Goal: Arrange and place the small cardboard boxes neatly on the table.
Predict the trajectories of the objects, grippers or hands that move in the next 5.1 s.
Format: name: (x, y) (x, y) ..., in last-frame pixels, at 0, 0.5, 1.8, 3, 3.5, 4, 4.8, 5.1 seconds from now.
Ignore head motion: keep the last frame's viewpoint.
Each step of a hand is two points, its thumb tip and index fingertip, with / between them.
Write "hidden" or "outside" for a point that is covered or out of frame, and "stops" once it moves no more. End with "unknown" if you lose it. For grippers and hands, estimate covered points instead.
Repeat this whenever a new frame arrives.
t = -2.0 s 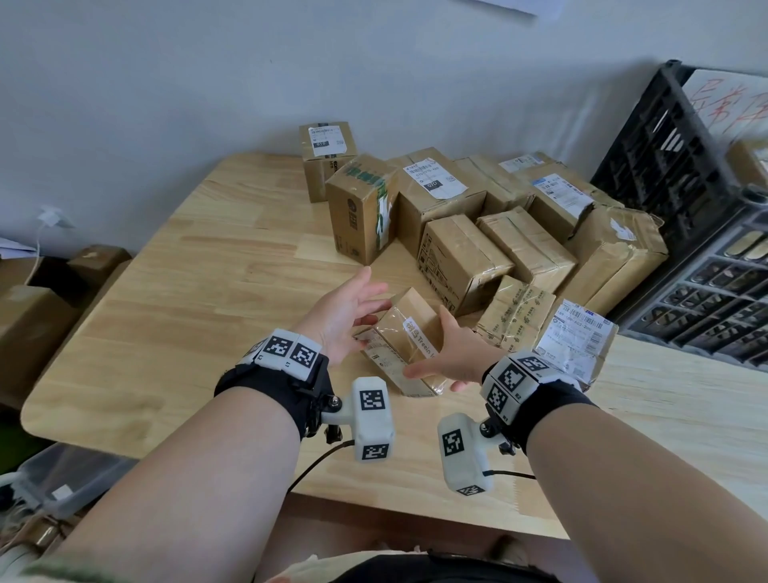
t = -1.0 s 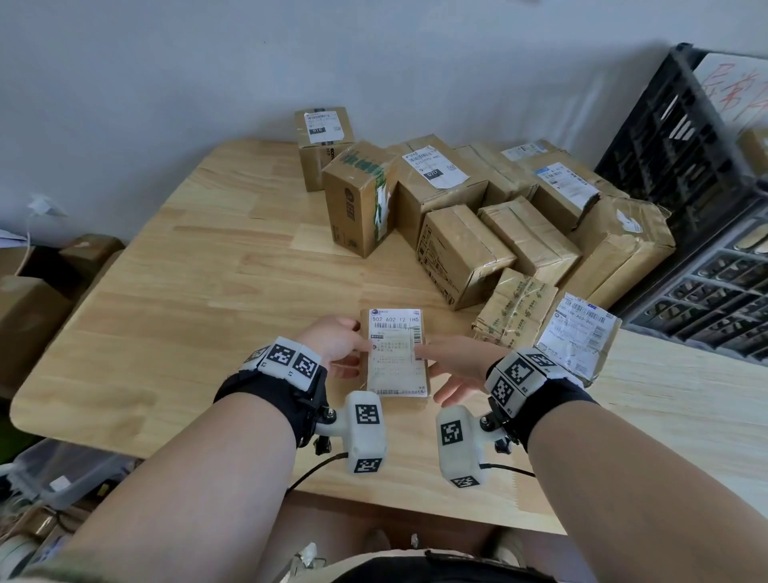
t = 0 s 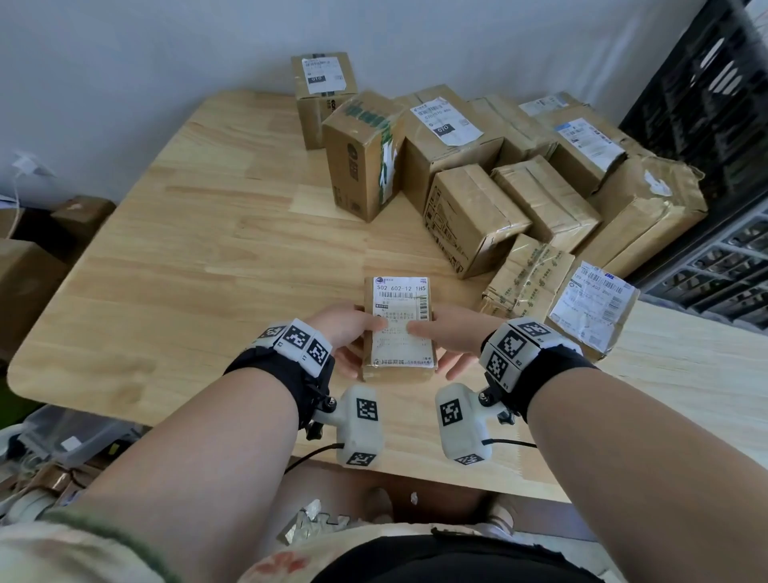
small cardboard box with white shipping label: (398, 327) (402, 289) (410, 311) (399, 320) (400, 320) (405, 292) (408, 314) (399, 307)
left hand: (388, 323)/(385, 331) (373, 248)/(382, 290) (401, 288)/(382, 304) (388, 322)/(378, 326) (390, 320)/(383, 326) (418, 266)/(389, 288) (403, 295)/(389, 308) (395, 290)/(382, 309)
right hand: (407, 324)/(411, 329) (405, 327)/(422, 282) (418, 286)/(439, 313) (409, 318)/(425, 331) (407, 316)/(427, 337) (409, 288)/(424, 294) (418, 302)/(435, 323) (414, 283)/(428, 315)

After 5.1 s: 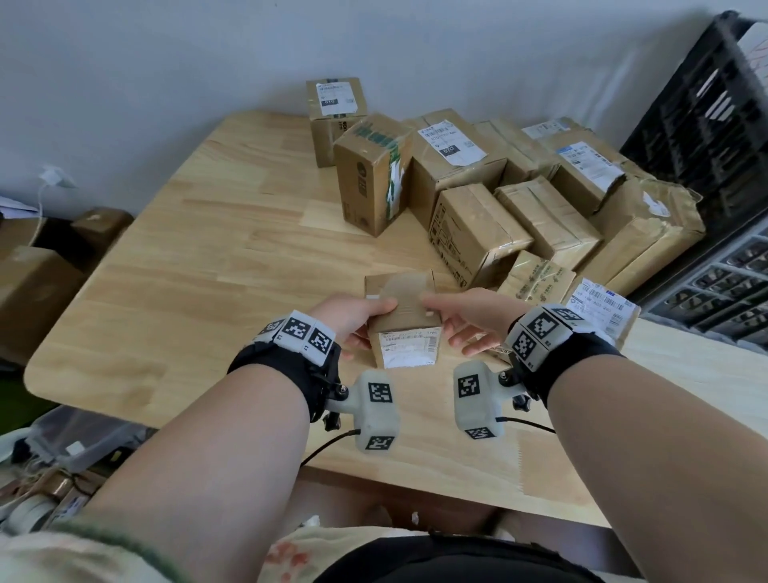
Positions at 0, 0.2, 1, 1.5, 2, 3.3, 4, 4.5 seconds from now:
small cardboard box with white shipping label: (403, 319) (384, 315) (395, 333) (396, 332) (399, 323) (403, 327) (401, 325) (409, 315)
left hand: (400, 302)/(387, 320) (371, 293)/(361, 306) (379, 316)/(363, 325) (382, 324)/(362, 324) (379, 273)/(375, 305) (386, 318)/(370, 309) (386, 313)/(373, 301) (370, 284)/(382, 303)
right hand: (419, 295)/(432, 327) (417, 285)/(425, 307) (410, 325)/(433, 302) (404, 324)/(426, 325) (407, 305)/(431, 303) (416, 326)/(439, 299) (413, 326)/(430, 297) (436, 275)/(437, 271)

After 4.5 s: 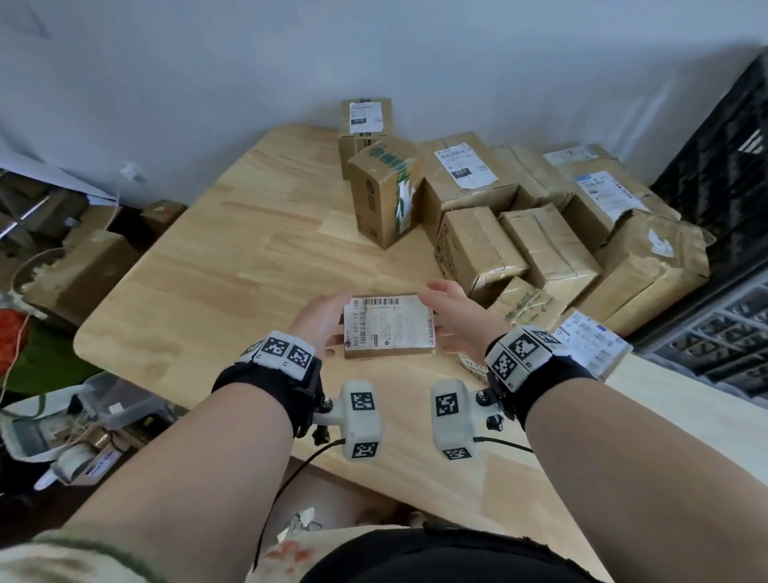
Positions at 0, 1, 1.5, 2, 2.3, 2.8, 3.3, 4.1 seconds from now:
small cardboard box with white shipping label: (389, 326) (383, 314) (385, 301) (317, 228) (261, 187) (285, 142) (279, 119) (281, 122)
Decathlon cardboard box with black tape: (365, 131) (365, 131) (365, 131) (365, 131) (365, 131) (358, 128) (373, 136) (311, 177)
left hand: (355, 294)/(364, 312) (355, 296)/(350, 308) (343, 290)/(337, 302) (302, 231)/(306, 242) (240, 178)/(242, 190) (275, 154)/(266, 133) (276, 129)/(269, 112) (286, 173)/(289, 186)
right hand: (417, 291)/(423, 288) (395, 321)/(406, 296) (385, 316)/(414, 282) (313, 216)/(326, 228) (279, 187)/(300, 196) (323, 134)/(345, 122) (343, 142)/(366, 128) (284, 192)/(318, 171)

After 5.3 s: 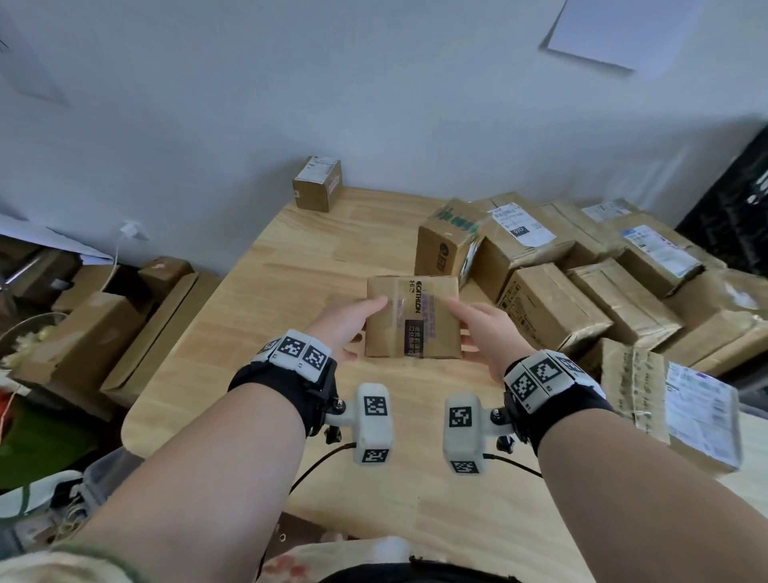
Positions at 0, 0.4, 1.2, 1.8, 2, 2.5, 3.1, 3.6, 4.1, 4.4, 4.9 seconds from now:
Decathlon cardboard box with black tape: (413, 317) (417, 321) (425, 355) (426, 337) (439, 324) (434, 340) (396, 347) (408, 333) (424, 346) (423, 361) (425, 363)
left hand: (386, 297)/(378, 308) (392, 302)/(385, 318) (404, 313)/(391, 328) (406, 294)/(396, 317) (428, 297)/(402, 309) (416, 314)/(402, 312) (342, 311)/(339, 331) (351, 288)/(355, 313) (382, 284)/(392, 307) (406, 351)/(384, 338) (409, 355)/(382, 345)
right hand: (444, 299)/(446, 310) (440, 318)/(446, 328) (448, 342)/(446, 334) (468, 300)/(463, 340) (496, 291)/(474, 327) (482, 324)/(478, 342) (432, 342)/(436, 357) (437, 331)/(450, 338) (458, 321)/(481, 323) (435, 352)/(472, 343) (422, 360)/(462, 353)

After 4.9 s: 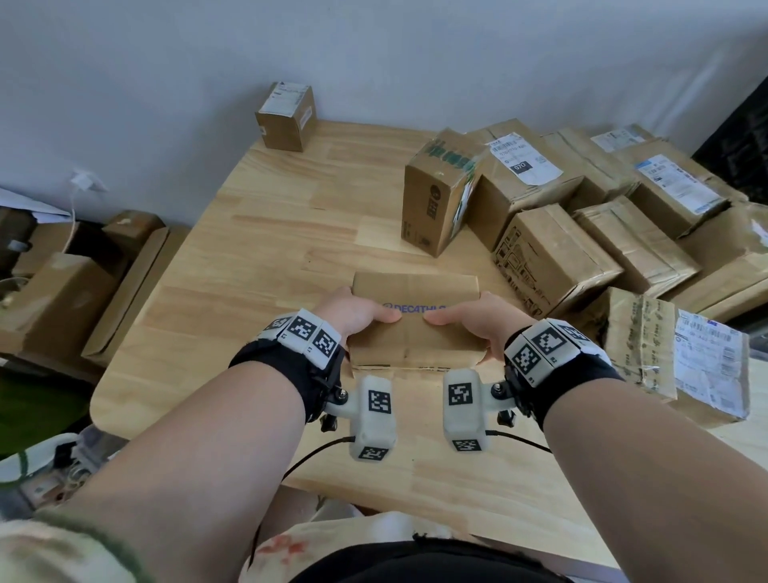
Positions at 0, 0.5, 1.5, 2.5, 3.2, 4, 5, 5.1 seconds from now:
left hand: (398, 316)/(368, 305) (397, 265)/(355, 265) (384, 317)/(369, 313) (388, 304)/(360, 303) (376, 258)/(352, 264) (387, 318)/(368, 328) (404, 259)/(392, 283) (405, 272)/(393, 288)
right hand: (412, 322)/(457, 309) (429, 275)/(462, 270) (423, 315)/(468, 283) (418, 307)/(453, 290) (443, 258)/(466, 267) (430, 315)/(458, 323) (436, 275)/(471, 240) (426, 285)/(468, 255)

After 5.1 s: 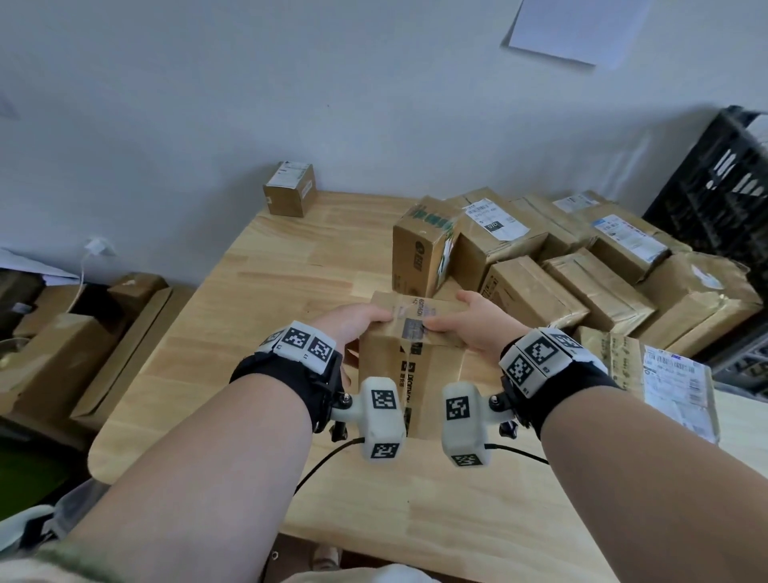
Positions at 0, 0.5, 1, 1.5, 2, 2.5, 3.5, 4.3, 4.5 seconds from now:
Decathlon cardboard box with black tape: (413, 358) (410, 368) (418, 369) (415, 343) (411, 356) (388, 345) (291, 219) (295, 157) (295, 156)
left hand: (395, 314)/(385, 330) (412, 349)/(388, 352) (396, 298)/(390, 331) (382, 277)/(387, 306) (403, 333)/(385, 338) (363, 290)/(361, 322) (262, 215)/(273, 233) (273, 177)/(275, 175) (270, 179)/(274, 174)
right hand: (414, 326)/(451, 300) (419, 360)/(439, 313) (413, 309)/(432, 329) (440, 281)/(440, 304) (414, 338)/(438, 330) (413, 292)/(414, 330) (329, 262)/(323, 238) (335, 201)/(326, 180) (335, 198)/(326, 177)

